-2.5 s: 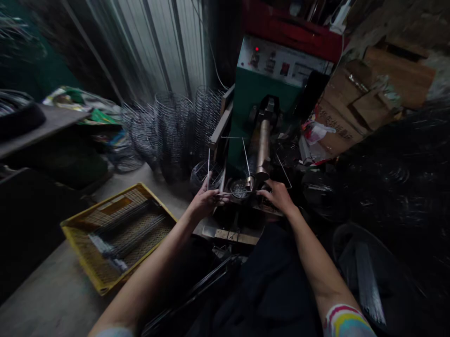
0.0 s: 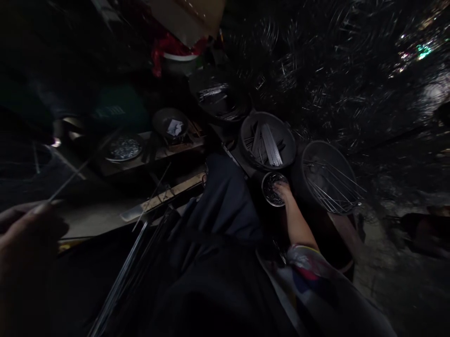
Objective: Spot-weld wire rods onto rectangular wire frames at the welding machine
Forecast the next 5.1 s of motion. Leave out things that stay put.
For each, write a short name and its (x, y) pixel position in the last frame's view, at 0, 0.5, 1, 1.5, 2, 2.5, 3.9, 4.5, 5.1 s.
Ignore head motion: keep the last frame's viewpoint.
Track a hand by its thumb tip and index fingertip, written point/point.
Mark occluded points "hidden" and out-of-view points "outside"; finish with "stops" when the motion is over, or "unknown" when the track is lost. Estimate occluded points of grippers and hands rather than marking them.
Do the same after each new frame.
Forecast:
rectangular wire frame with crossbar: hidden (112, 179) (75, 175) (47, 185) (36, 184) (28, 176) (15, 174) (31, 158) outside
right hand: (273, 180)/(274, 182) (260, 173)/(258, 167) (191, 166)/(192, 163) (51, 169)/(88, 177) (30, 170)/(69, 177) (22, 163)/(64, 169) (14, 153)/(52, 165) (38, 137)/(76, 150) (129, 258)/(139, 257)

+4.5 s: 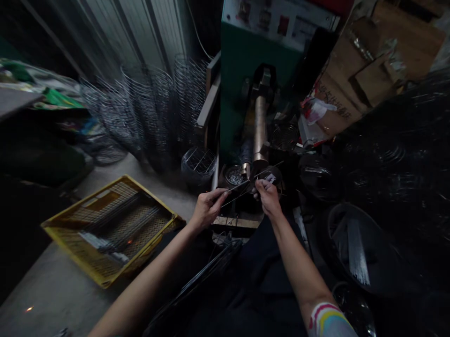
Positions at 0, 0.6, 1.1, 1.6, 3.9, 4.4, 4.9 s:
rectangular wire frame with crossbar: (246, 185) (208, 210) hidden hidden hidden hidden hidden
rectangular wire frame: hidden hidden hidden hidden hidden (225, 245) (245, 272)
left hand: (228, 194)/(232, 194) (197, 227)/(206, 222) unknown
right hand: (256, 179)/(255, 187) (227, 269)/(227, 272) (228, 273)/(229, 275) (245, 249)/(243, 246) unknown

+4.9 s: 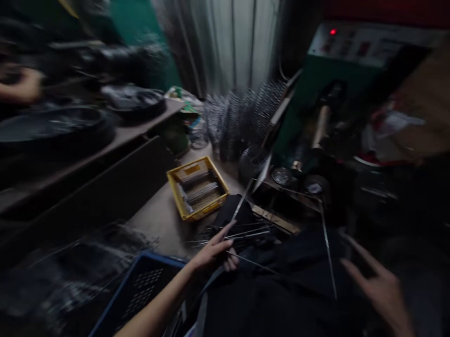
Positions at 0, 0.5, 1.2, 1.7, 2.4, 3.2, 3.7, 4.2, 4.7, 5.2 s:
rectangular wire frame: (283, 234) (287, 221) (287, 220) (287, 224) (295, 225) (295, 220) (296, 216) (295, 216) (294, 214) (294, 212)
straight wire rod: hidden (291, 221) (296, 220) (289, 219) (282, 215) (296, 219) (299, 217) stops
left hand: (236, 242)/(234, 226) (245, 239)/(236, 222) (246, 239)/(236, 220) (249, 239)/(239, 222) (254, 240)/(243, 221) (253, 239)/(242, 220) (254, 237)/(243, 217) (252, 235)/(243, 216) stops
right hand: (337, 254)/(335, 234) (287, 274)/(284, 243) (292, 275)/(290, 242) (285, 267)/(284, 236) (284, 269)/(282, 237) (293, 276)/(290, 242) (295, 273)/(292, 239) (293, 271)/(291, 238) (294, 271)/(293, 238) (294, 267)/(294, 234)

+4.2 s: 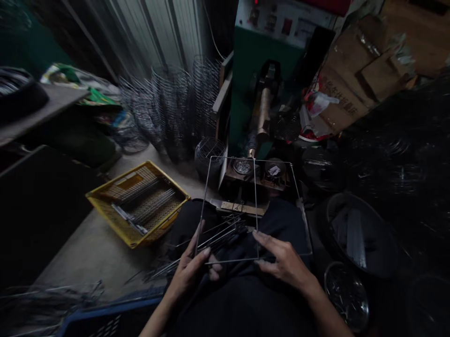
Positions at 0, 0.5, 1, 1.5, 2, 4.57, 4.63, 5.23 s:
rectangular wire frame: (253, 208) (252, 206) (252, 204) (254, 171) (249, 137) hidden hidden (254, 173)
straight wire rod: (256, 207) (256, 206) (256, 204) (258, 173) (251, 136) hidden hidden hidden
left hand: (209, 247)/(199, 226) (210, 247)/(198, 225) (212, 244)/(200, 222) (222, 200)/(213, 182) (223, 156)/(213, 146) unknown
right hand: (259, 263)/(252, 233) (260, 263)/(253, 232) (259, 259)/(253, 228) (259, 208)/(259, 189) (259, 163)/(260, 156) (354, 272)/(352, 275) (354, 267)/(352, 271) (259, 171)/(258, 177)

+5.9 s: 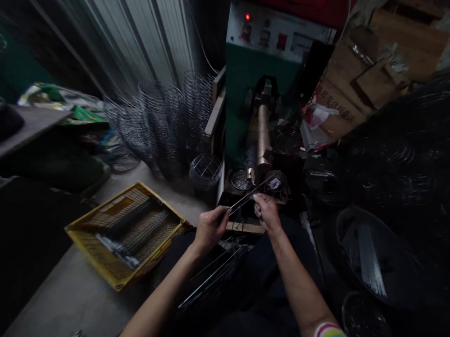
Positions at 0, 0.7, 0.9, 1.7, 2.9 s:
rectangular wire frame: (247, 197) (249, 192) (249, 192) (253, 191) (193, 212)
left hand: (230, 212)/(231, 213) (230, 208)/(231, 210) (230, 208)/(231, 209) (235, 203)/(236, 204) (187, 229)/(195, 220)
right hand: (254, 195)/(252, 200) (254, 192)/(254, 196) (254, 192)/(253, 196) (259, 189)/(259, 194) (233, 273)/(232, 266)

